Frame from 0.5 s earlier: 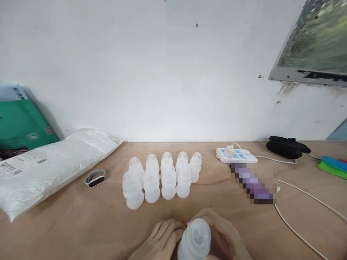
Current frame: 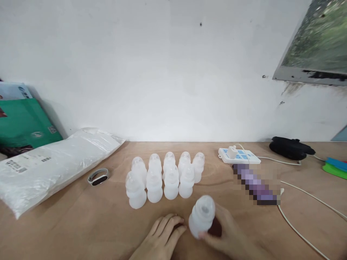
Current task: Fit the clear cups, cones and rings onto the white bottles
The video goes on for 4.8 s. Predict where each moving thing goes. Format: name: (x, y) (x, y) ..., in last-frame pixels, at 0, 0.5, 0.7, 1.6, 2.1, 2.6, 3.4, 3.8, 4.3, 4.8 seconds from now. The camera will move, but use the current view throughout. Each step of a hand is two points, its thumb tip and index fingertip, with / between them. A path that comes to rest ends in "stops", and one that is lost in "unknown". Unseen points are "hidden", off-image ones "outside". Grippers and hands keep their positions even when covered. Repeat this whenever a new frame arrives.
white bottle: (201, 220) (208, 187) (203, 184) stops
clear cup cap: (205, 207) (212, 176) (207, 173) stops
white bottle: (136, 191) (136, 191) (136, 191) (136, 191) (136, 191) (136, 191) outside outside (177, 258) outside
clear cup cap: (133, 179) (133, 179) (133, 179) (133, 179) (133, 179) (133, 179) outside outside outside outside
clear screw ring: hidden hidden hidden hidden hidden hidden outside (187, 257) (188, 254) outside
left hand: outside/(187, 228) outside/(188, 230) outside/(188, 231) (166, 235)/(165, 243) (165, 235)/(163, 242) (142, 195)/(119, 186) outside/(189, 252) outside/(178, 252) (186, 255)/(183, 247) outside
right hand: (200, 232)/(196, 212) (208, 198)/(217, 198) (208, 200)/(212, 203) (204, 223)/(210, 233) (203, 225)/(211, 232) (204, 224)/(213, 231) outside/(189, 256) outside/(190, 257) outside/(192, 252) outside

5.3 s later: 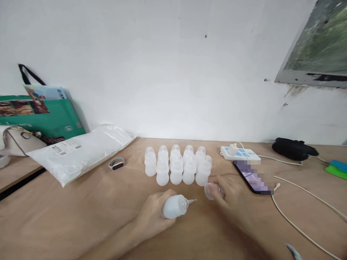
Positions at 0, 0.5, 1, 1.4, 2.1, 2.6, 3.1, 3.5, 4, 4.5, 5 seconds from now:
white bottle: (171, 208) (173, 207) (178, 223) (177, 220) (175, 216) (168, 191) (146, 177) (150, 175) stops
clear cup cap: (213, 191) (218, 189) (223, 187) stops
clear screw ring: (182, 204) (183, 202) (190, 219) (189, 214) (191, 211) (198, 196) (197, 196) (196, 196) (189, 210) (177, 216) (183, 217)
clear cone nozzle: (188, 202) (189, 200) (198, 218) (196, 211) (200, 202) (204, 195) (203, 195) (202, 196) (195, 209) (183, 211) (189, 217)
left hand: (173, 213)/(176, 207) (182, 216)/(179, 202) (176, 236)/(182, 225) (181, 239)/(184, 224) (180, 231)/(178, 217) (175, 199)/(173, 181) (153, 177)/(148, 168) (157, 177)/(146, 165) (179, 223)/(180, 204) (182, 225)/(183, 212) (185, 233)/(192, 213)
right hand: (211, 184)/(212, 189) (204, 191)/(204, 183) (184, 229)/(194, 221) (188, 236)/(185, 190) (198, 213)/(185, 211) (200, 202)/(192, 189) (200, 203)/(192, 189) (199, 204)/(191, 190) (190, 221)/(187, 205) (188, 219)/(188, 219) (187, 223)/(186, 217)

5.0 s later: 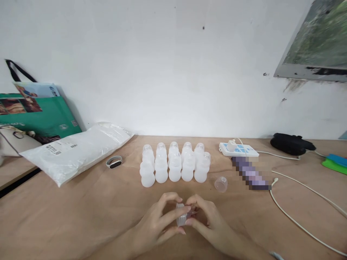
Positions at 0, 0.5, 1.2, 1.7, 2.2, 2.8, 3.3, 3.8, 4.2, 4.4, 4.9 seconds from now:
clear screw ring: (181, 214) (188, 211) (182, 215) (182, 212) (182, 213) (187, 223) (187, 223) (192, 200) (197, 198) stops
clear cone nozzle: (188, 214) (188, 214) (189, 214) (190, 213) (189, 213) (195, 225) (184, 223) (175, 204) (170, 202) stops
left hand: (183, 230)/(191, 209) (185, 209)/(186, 219) (186, 217)/(180, 225) (187, 215)/(181, 218) (188, 215)/(180, 229) (185, 227)/(179, 234) (188, 222)/(179, 231) (173, 195)/(169, 206) (163, 196)/(164, 203) (161, 197)/(164, 201) (143, 171)/(147, 164)
right hand: (186, 220)/(185, 214) (192, 207)/(195, 214) (188, 214)/(190, 219) (183, 224)/(186, 212) (182, 226)/(176, 204) (179, 242)/(185, 226) (181, 239)/(186, 227) (192, 209)/(189, 199) (199, 194)/(199, 193) (207, 180)/(206, 179) (184, 186)/(177, 186)

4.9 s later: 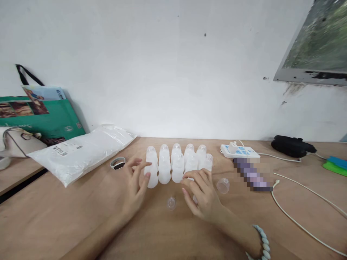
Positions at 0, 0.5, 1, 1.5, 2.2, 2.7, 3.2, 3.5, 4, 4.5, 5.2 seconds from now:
white bottle: (152, 157) (146, 159) (155, 187) (175, 207) (176, 213) (168, 225) (169, 229) (169, 226) (172, 235) (174, 235) (171, 232)
clear cup cap: (151, 151) (145, 150) (166, 172) (196, 204) (197, 196) (195, 198) (197, 198) (197, 198) (228, 157) (226, 181) (226, 181)
clear screw ring: hidden hidden hidden (185, 205) (189, 202) (187, 206) (189, 207) (188, 206) (190, 219) (191, 218) (188, 213)
left hand: (148, 172)/(151, 166) (137, 157)/(149, 154) (161, 191)/(162, 179) (172, 211)/(182, 194) (186, 227)/(185, 212) (183, 236)/(186, 218) (186, 237)/(186, 217) (185, 234)/(188, 216) (185, 252)/(191, 228) (187, 253)/(194, 225) (186, 249)/(187, 227)
right hand: (188, 187)/(181, 187) (188, 196)/(182, 197) (196, 192)/(190, 185) (183, 208)/(195, 203) (187, 197)/(196, 197) (188, 202)/(196, 199) (188, 196)/(197, 198) (188, 202)/(197, 199) (226, 154)/(230, 155) (219, 167)/(225, 169) (182, 230)/(188, 217)

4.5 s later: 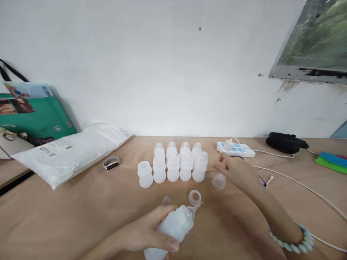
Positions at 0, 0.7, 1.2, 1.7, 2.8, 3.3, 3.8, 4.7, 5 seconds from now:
white bottle: (167, 236) (164, 233) (163, 234) (165, 231) (115, 159) (142, 159) (147, 159) stops
clear screw ring: (185, 217) (182, 213) (184, 215) (184, 212) (186, 189) (182, 193) (183, 193) (176, 210) (175, 211)
clear cone nozzle: (192, 211) (189, 209) (190, 208) (190, 206) (193, 186) (189, 191) (188, 191) (182, 210) (181, 211)
left hand: (181, 255)/(188, 225) (179, 251)/(181, 227) (180, 244)/(184, 224) (180, 242)/(184, 224) (102, 147)/(123, 150) (135, 163)/(143, 161) (132, 164)/(138, 153) (180, 203)/(182, 219) (182, 207)/(181, 222)
right hand: (214, 165)/(220, 166) (175, 230)/(182, 217) (178, 216)/(172, 206) (183, 228)/(174, 201) (188, 199)/(182, 184) (185, 202)/(177, 188) (187, 203)/(176, 191) (178, 221)/(179, 213) (178, 221)/(180, 219)

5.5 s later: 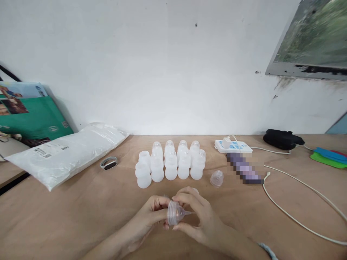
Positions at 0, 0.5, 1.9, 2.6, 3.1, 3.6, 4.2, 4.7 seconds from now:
clear screw ring: (172, 213) (174, 219) (192, 191) (199, 198) (205, 206) (205, 206) hidden hidden
clear cone nozzle: (181, 213) (183, 219) (170, 211) (170, 216) (168, 215) (168, 215) hidden hidden
white bottle with clear cap: (157, 167) (157, 167) (157, 167) (157, 167) (157, 167) (157, 166) (187, 198) (186, 200)
left hand: (181, 214)/(179, 223) (180, 220)/(180, 224) (168, 200)/(166, 216) (166, 206)/(170, 212) (154, 161)/(150, 151) (159, 164)/(153, 151) (190, 206)/(191, 188) (176, 206)/(177, 205)
right hand: (173, 227)/(171, 205) (170, 239)/(173, 216) (196, 196)/(184, 185) (205, 204)/(196, 201) (196, 201)/(193, 188) (195, 192)/(192, 186) (184, 205)/(186, 191) (188, 206)/(193, 199)

